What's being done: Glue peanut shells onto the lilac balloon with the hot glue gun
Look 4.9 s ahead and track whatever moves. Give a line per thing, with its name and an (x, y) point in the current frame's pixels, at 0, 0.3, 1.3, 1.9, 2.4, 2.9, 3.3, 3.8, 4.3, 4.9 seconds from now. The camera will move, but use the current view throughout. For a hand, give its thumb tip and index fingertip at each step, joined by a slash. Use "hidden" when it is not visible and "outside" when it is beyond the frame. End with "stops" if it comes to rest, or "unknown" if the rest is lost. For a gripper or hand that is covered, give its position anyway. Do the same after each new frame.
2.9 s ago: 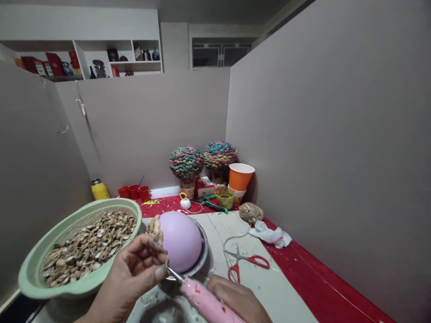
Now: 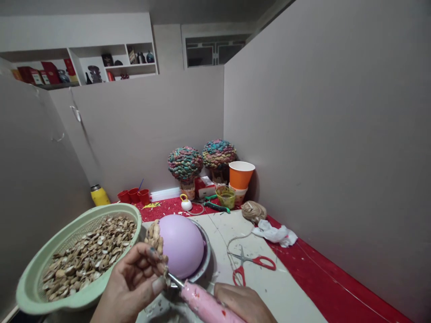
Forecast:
pink hot glue gun: (211, 310) (217, 319) (211, 312) (217, 320) (218, 321) (240, 282) (230, 245) (207, 256) stops
peanut shell: (165, 273) (163, 268) (162, 266) (164, 268) (162, 266) (133, 251) (124, 263) (144, 263) hidden hidden
left hand: (165, 274)/(155, 258) (165, 270)/(155, 258) (162, 267)/(152, 255) (165, 273)/(155, 259) (162, 271)/(152, 256) (129, 255)/(120, 238) (126, 267)/(119, 256) (146, 271)/(149, 254) (151, 275)/(159, 252) (153, 270)/(164, 255)
right hand: (216, 319)/outside (206, 321)/outside (208, 312)/outside outside (205, 319)/outside (214, 274)/(230, 291) (237, 251)/(239, 251) (184, 226)/(179, 217) (168, 223)/(163, 221) (168, 224)/(163, 221)

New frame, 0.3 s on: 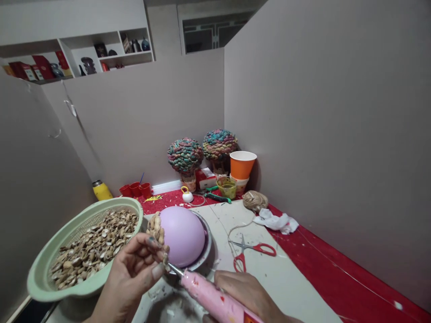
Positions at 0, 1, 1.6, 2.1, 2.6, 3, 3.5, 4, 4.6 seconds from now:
pink hot glue gun: (217, 303) (211, 297) (217, 305) (218, 306) (240, 269) (231, 234) (207, 246) stops
peanut shell: (164, 258) (163, 256) (165, 258) (162, 256) (133, 243) (125, 255) (145, 254) hidden hidden
left hand: (165, 260)/(155, 249) (162, 258)/(153, 246) (166, 263)/(156, 249) (163, 261)/(153, 247) (129, 247)/(120, 231) (127, 258)/(121, 248) (148, 261)/(149, 245) (153, 264)/(160, 243) (155, 260)/(165, 246)
right hand: (207, 306)/(230, 321) (208, 297)/(227, 321) (204, 314)/(229, 320) (205, 304)/(232, 321) (215, 262)/(230, 277) (237, 240)/(240, 239) (184, 218)/(179, 209) (168, 215)/(163, 214) (168, 216)/(164, 214)

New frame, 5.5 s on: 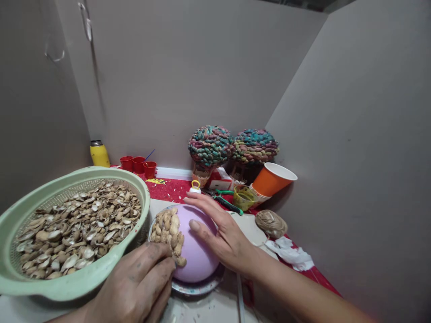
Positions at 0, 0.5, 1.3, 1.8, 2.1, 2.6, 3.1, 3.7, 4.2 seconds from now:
lilac balloon partly covered with peanut shells: (189, 244) (186, 243) (188, 242) (189, 241) (194, 245) (192, 248) (195, 247) (199, 243) (199, 243)
left hand: (163, 273)/(179, 268) (160, 275)/(179, 267) (164, 245)/(158, 212) (164, 223)/(166, 204) (171, 226)/(173, 207) (177, 231)/(179, 211) (183, 233)/(186, 214) (181, 231)/(183, 212) (181, 229)/(182, 211)
right hand: (191, 225)/(183, 205) (183, 247)/(171, 217) (188, 243)/(179, 210) (188, 241)/(179, 210) (207, 242)/(194, 234) (206, 249)/(191, 255) (201, 254)/(192, 263) (224, 267)/(212, 268) (233, 299)/(222, 294)

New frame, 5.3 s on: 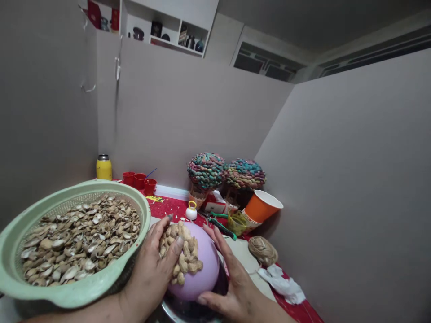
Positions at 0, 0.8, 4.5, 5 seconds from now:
lilac balloon partly covered with peanut shells: (189, 261) (185, 275) (129, 313) hidden
left hand: (175, 235)/(169, 219) (159, 252)/(154, 223) outside outside
right hand: (203, 301)/(215, 232) (205, 315)/(212, 227) unknown

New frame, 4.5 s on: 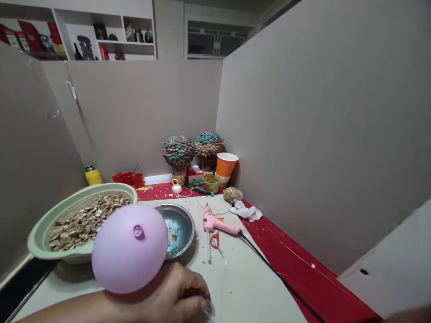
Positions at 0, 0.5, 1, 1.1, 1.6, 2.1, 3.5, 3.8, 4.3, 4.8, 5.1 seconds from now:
lilac balloon partly covered with peanut shells: (130, 248) (121, 260) (161, 233) (166, 230) (168, 228) (159, 226) (164, 221) (165, 219) (165, 221) (162, 220) (160, 223)
left hand: (206, 306)/(214, 311) (198, 307)/(211, 310) (166, 312)/(168, 304) (154, 288)/(158, 277) (150, 260)/(151, 260) (139, 235)/(138, 228) (161, 234)/(139, 204) (161, 232)/(142, 203) (161, 242)/(139, 209) (154, 234)/(138, 208) (151, 233)/(137, 209)

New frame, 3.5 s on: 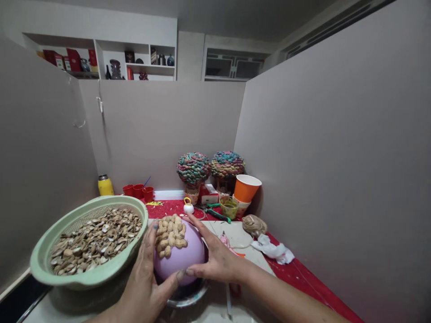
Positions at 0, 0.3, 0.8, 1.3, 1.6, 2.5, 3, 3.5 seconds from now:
left hand: (173, 266)/(152, 226) (172, 262)/(154, 224) (171, 276)/(150, 230) (164, 265)/(150, 229) (161, 262)/(149, 231) (163, 262)/(151, 230) (166, 260)/(154, 228) (163, 263)/(153, 229)
right hand: (187, 275)/(187, 214) (192, 270)/(191, 213) (193, 267)/(193, 218) (187, 267)/(190, 215) (185, 273)/(189, 218) (187, 269)/(193, 220) (193, 269)/(200, 217) (193, 270)/(200, 221)

